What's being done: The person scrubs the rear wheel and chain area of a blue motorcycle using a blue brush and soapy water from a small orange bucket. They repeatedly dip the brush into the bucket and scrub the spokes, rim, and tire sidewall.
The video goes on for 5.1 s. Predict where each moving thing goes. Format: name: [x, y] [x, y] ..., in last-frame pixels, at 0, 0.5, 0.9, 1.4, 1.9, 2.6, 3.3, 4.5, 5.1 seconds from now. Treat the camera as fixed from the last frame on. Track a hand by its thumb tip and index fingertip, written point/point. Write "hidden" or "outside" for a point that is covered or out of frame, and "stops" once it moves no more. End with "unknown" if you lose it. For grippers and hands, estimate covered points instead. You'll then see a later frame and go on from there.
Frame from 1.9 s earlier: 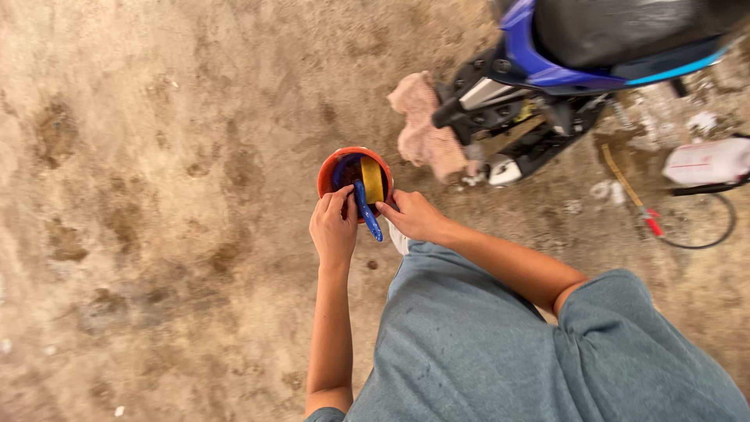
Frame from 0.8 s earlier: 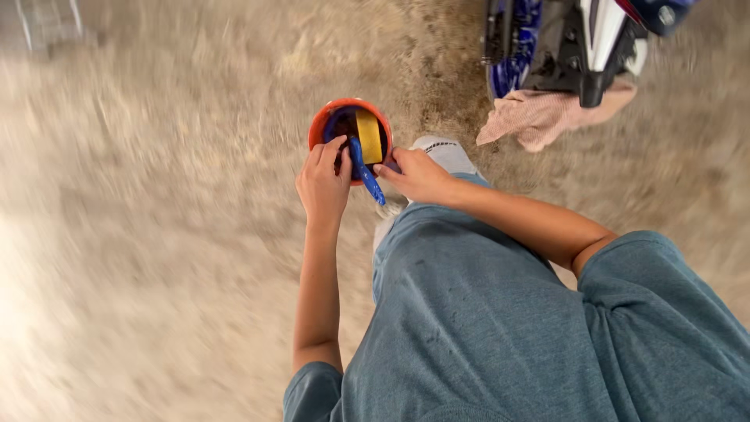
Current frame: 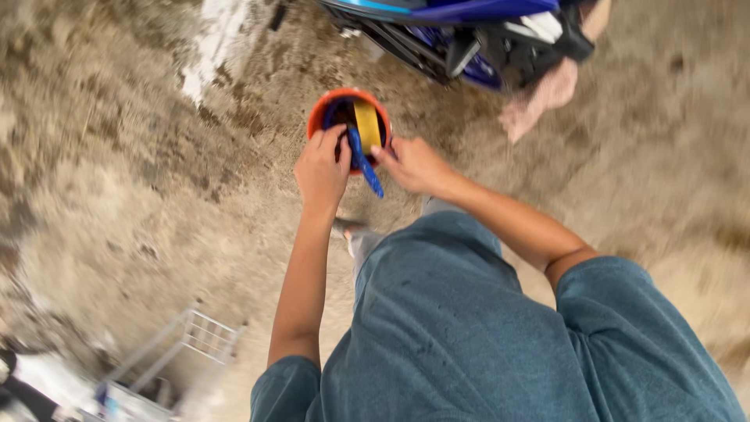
orange dipper bucket with blue handle: [349, 131] [367, 51] [383, 13] outside outside [380, 42] stops
blue-handled paintbrush: [360, 156] [389, 86] [402, 64] outside [416, 12] [403, 47] [407, 57] [406, 41] outside
left hand: [345, 139]/[342, 129] [374, 71]/[372, 55] [391, 48]/[392, 27] outside [412, 44]/[391, 11] [390, 50]/[387, 42] [395, 39]/[395, 37] [418, 65]/outside outside
right hand: [375, 152]/[392, 160] [400, 81]/[420, 100] [414, 55]/[434, 70] outside [427, 20]/[445, 27] [401, 62]/[404, 49] [408, 70]/[410, 62] [399, 42]/[408, 28] [457, 8]/[465, 29]

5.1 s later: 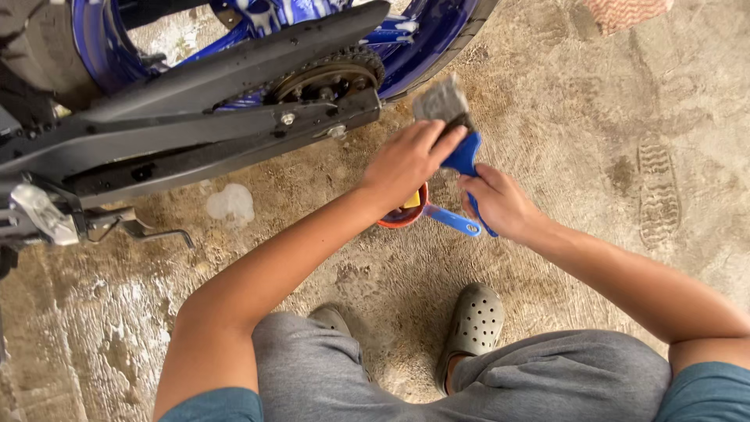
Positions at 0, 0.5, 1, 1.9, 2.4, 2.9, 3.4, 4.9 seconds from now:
blue-handled paintbrush: [461, 147] [464, 86] [466, 73] [500, 32] [492, 36] [476, 69] [474, 84] [432, 139]
left hand: [438, 153]/[465, 122] [455, 133]/[453, 82] [468, 136]/[461, 79] [454, 119]/[445, 60] [451, 123]/[442, 68] [451, 160]/[449, 125] [438, 162]/[430, 133] [414, 166]/[444, 138]
right hand: [462, 180]/[467, 196] [469, 123]/[489, 123] [470, 117]/[488, 112] [508, 85]/[524, 80] [505, 87]/[517, 85] [485, 106]/[495, 107] [474, 122]/[474, 128] unknown

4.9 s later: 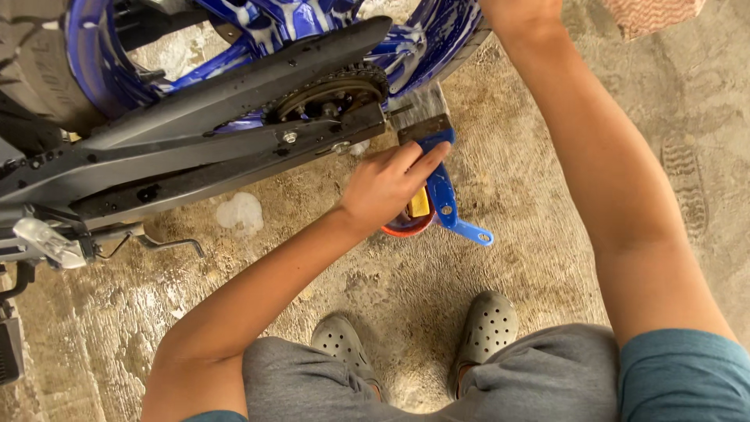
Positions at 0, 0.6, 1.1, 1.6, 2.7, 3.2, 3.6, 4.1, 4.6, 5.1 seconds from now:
blue-handled paintbrush: [431, 145] [429, 133] [431, 128] [459, 131] [453, 126] [433, 138] [395, 147] [408, 116] [399, 136] [438, 153]
left hand: [414, 173]/[444, 145] [416, 166]/[446, 134] [423, 168]/[450, 130] [446, 161]/[451, 140] [414, 181]/[411, 167] [428, 192]/[422, 169] [427, 186]/[423, 166] [432, 186]/[422, 166] [435, 193]/[428, 172] [427, 188]/[451, 149]

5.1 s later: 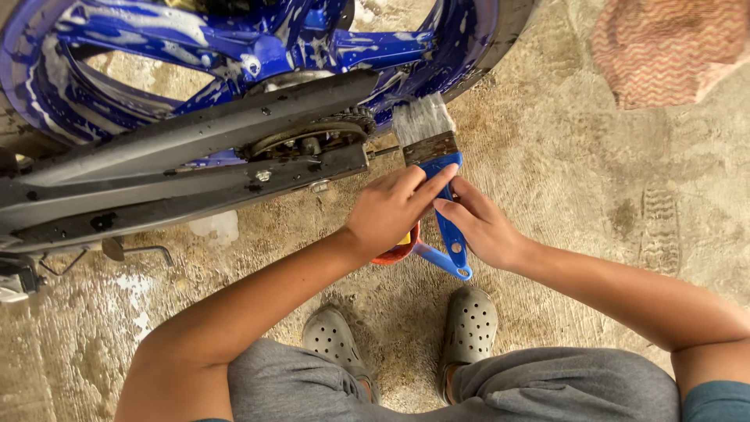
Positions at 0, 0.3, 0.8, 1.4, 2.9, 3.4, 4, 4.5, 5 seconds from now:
blue-handled paintbrush: [437, 166] [465, 144] [492, 95] [487, 117] [457, 128] [467, 117] [485, 108] [479, 110] [493, 78]
left hand: [422, 200]/[452, 166] [438, 181]/[482, 149] [462, 178]/[464, 131] [468, 186]/[473, 139] [456, 170]/[456, 130] [456, 170]/[455, 134] [457, 175]/[457, 135] [461, 174]/[461, 133] [454, 171]/[455, 132]
right hand: [442, 204]/[438, 198] [472, 215]/[469, 185] [500, 150]/[483, 178] [502, 148]/[484, 179] [474, 157]/[465, 186] [485, 144]/[476, 177] [492, 144]/[477, 171] [498, 141]/[481, 171] [510, 135]/[488, 163]

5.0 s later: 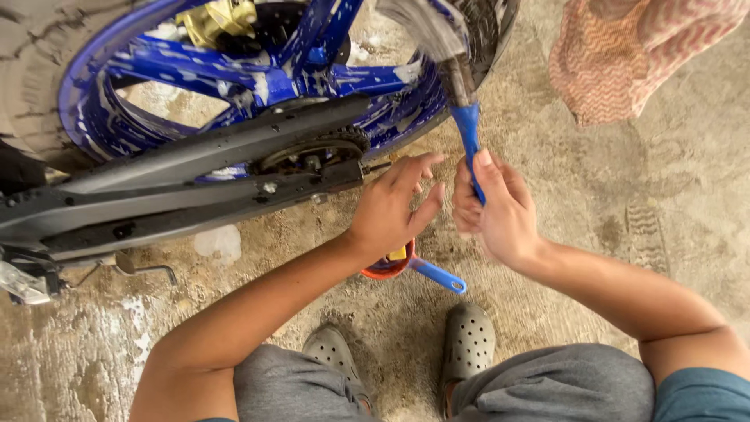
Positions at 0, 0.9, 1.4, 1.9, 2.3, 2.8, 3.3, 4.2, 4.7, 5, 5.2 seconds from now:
blue-handled paintbrush: [465, 113] [433, 106] [408, 144] [408, 150] [405, 149] [410, 166] [408, 200] [420, 178] [406, 184] [424, 173] [456, 144]
blue motorcycle rear wheel: [281, 84] [281, 84] [281, 84] [281, 84] [289, 94] [291, 102] [284, 115] stops
left hand: [439, 194]/[436, 159] [432, 191]/[434, 157] [428, 165]/[422, 178] [426, 169]/[421, 182] [424, 167]/[419, 181] [424, 182]/[417, 196] [415, 211]/[413, 222] [423, 188]/[429, 202] [416, 212]/[411, 221] [426, 217]/[416, 230] [424, 217]/[416, 229]
right hand: [485, 159]/[469, 185] [455, 155]/[446, 174] [446, 185]/[437, 180] [443, 121]/[442, 71] [439, 52]/outside [441, 100]/[506, 56] [416, 212]/[404, 232] [428, 206]/[424, 218] [427, 206]/[432, 205] [446, 194]/[450, 187] [457, 185]/[459, 180]

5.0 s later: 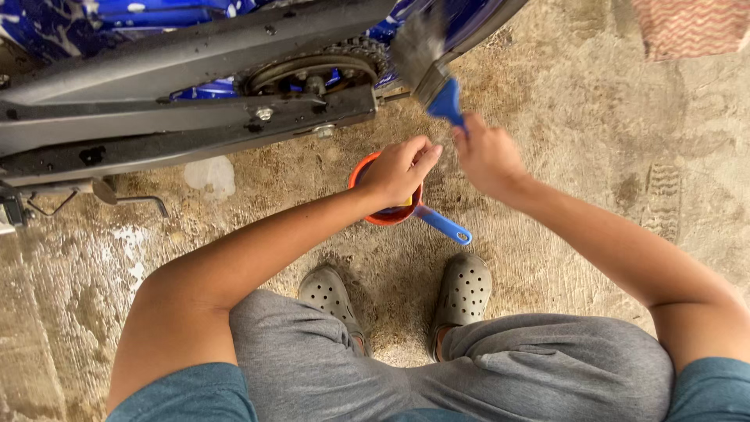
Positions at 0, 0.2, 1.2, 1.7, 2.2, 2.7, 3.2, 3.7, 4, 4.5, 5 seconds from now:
blue-handled paintbrush: [443, 98] [487, 63] [462, 90] [501, 62] [495, 67] [444, 120] [443, 135] [442, 128] [441, 129] [416, 122] [420, 98]
left hand: [440, 150]/[426, 166] [439, 149]/[426, 163] [442, 154]/[434, 165] [442, 158]/[434, 168] [443, 156]/[435, 168] [444, 154]/[439, 153] [433, 163]/[466, 135] [428, 160]/[461, 137] [428, 166]/[455, 138] [408, 152]/[425, 120] [415, 187]/[406, 178]
right hand: [465, 125]/[470, 118] [481, 114]/[484, 109] [471, 122]/[467, 135] [494, 122]/[481, 135] [490, 120]/[483, 138] [459, 150]/[453, 168] [467, 157]/[487, 161] unknown

